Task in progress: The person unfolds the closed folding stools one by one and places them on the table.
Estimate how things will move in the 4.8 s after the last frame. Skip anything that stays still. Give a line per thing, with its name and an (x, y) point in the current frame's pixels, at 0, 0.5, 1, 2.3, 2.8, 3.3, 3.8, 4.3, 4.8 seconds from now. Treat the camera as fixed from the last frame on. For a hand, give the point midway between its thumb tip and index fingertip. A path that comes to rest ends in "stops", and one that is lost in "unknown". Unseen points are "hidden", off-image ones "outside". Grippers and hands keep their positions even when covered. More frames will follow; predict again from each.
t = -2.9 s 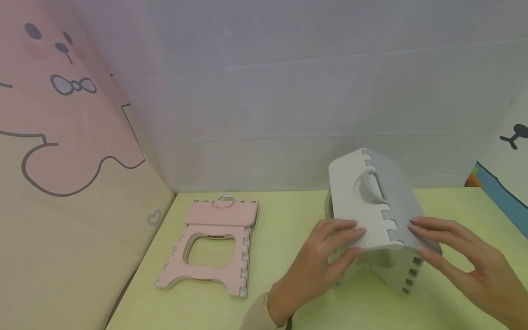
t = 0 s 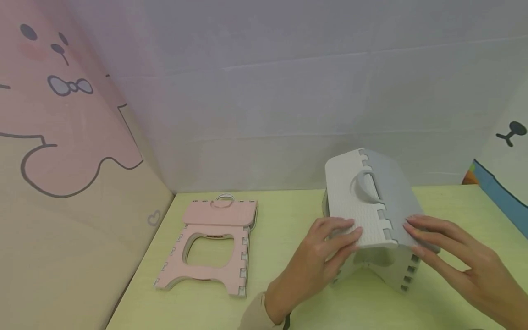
grey and white folding stool: (375, 219) (376, 219) (375, 219) (375, 221) (376, 221) (376, 221) (376, 220) (382, 219) (388, 218)
right hand: (412, 242) (412, 242) (412, 242) (408, 242) (408, 243) (408, 243) (409, 243) (416, 240) (424, 239)

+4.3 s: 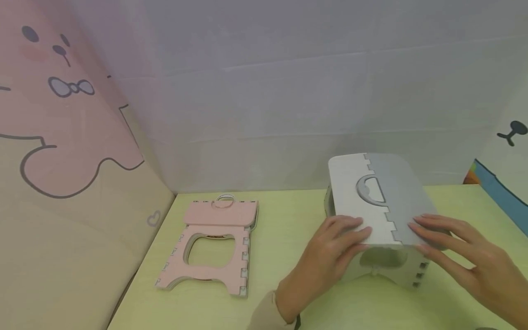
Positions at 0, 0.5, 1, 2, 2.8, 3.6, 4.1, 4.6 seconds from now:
grey and white folding stool: (383, 219) (389, 218) (396, 217) (410, 215) (418, 212) (425, 210) (428, 209) (430, 209)
left hand: (367, 240) (374, 238) (381, 237) (398, 233) (409, 229) (418, 227) (422, 226) (424, 225)
right hand: (417, 240) (425, 239) (433, 238) (451, 234) (460, 228) (465, 217) (470, 216) (473, 217)

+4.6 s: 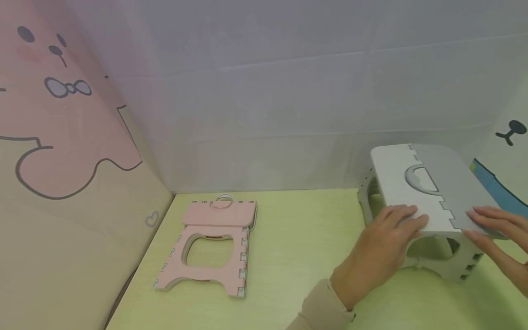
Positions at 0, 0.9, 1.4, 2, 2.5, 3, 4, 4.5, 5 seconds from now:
left hand: (422, 226) (421, 228) (414, 229) (393, 232) (383, 236) (370, 238) (340, 246) (329, 249) (316, 250)
right hand: (471, 217) (471, 217) (460, 222) (436, 230) (424, 235) (408, 242) (374, 253) (362, 255) (353, 254)

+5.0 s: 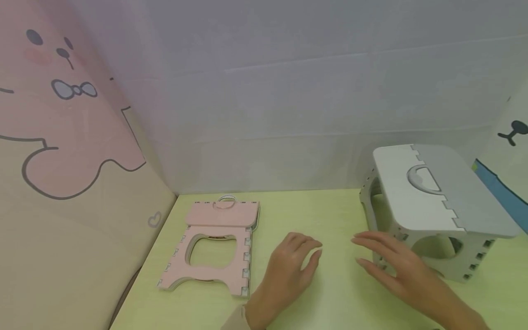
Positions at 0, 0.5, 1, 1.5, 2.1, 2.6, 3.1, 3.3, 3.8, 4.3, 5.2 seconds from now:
left hand: (320, 250) (308, 249) (296, 247) (283, 246) (269, 246) (260, 246) (252, 246) (249, 246) (242, 245) (234, 244) (221, 245)
right hand: (356, 253) (347, 250) (342, 247) (335, 245) (328, 244) (320, 245) (311, 246) (308, 246) (301, 247) (295, 249) (282, 251)

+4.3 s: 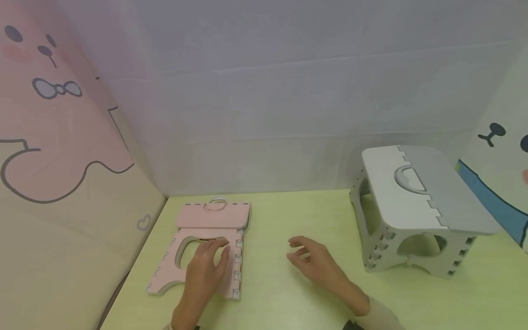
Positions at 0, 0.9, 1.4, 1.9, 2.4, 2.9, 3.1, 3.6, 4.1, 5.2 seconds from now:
left hand: (226, 246) (212, 247) (203, 249) (192, 249) (183, 251) (172, 254) (168, 255) (164, 259) stops
right hand: (287, 249) (273, 252) (265, 257) (260, 261) (254, 266) (248, 269) (247, 271) (243, 273) (238, 276) (235, 273)

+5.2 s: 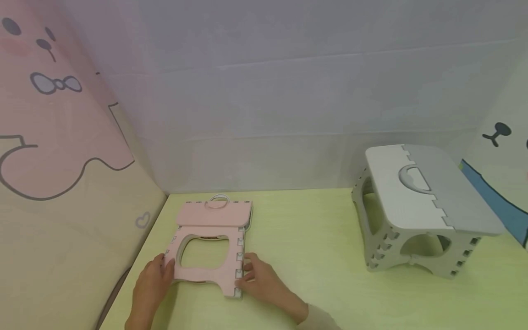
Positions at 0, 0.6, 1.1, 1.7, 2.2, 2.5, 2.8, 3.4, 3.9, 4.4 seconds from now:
pink folding stool: (205, 244) (206, 244) (206, 243) (211, 243) (215, 244) (219, 245) (222, 245) (231, 247) (240, 248) (247, 247)
left hand: (165, 259) (165, 259) (167, 259) (172, 257) (177, 257) (180, 256) (183, 255) (191, 251) (199, 248) (208, 245)
right hand: (236, 272) (231, 277) (230, 280) (233, 282) (237, 285) (238, 287) (241, 289) (246, 293) (251, 297) (254, 301)

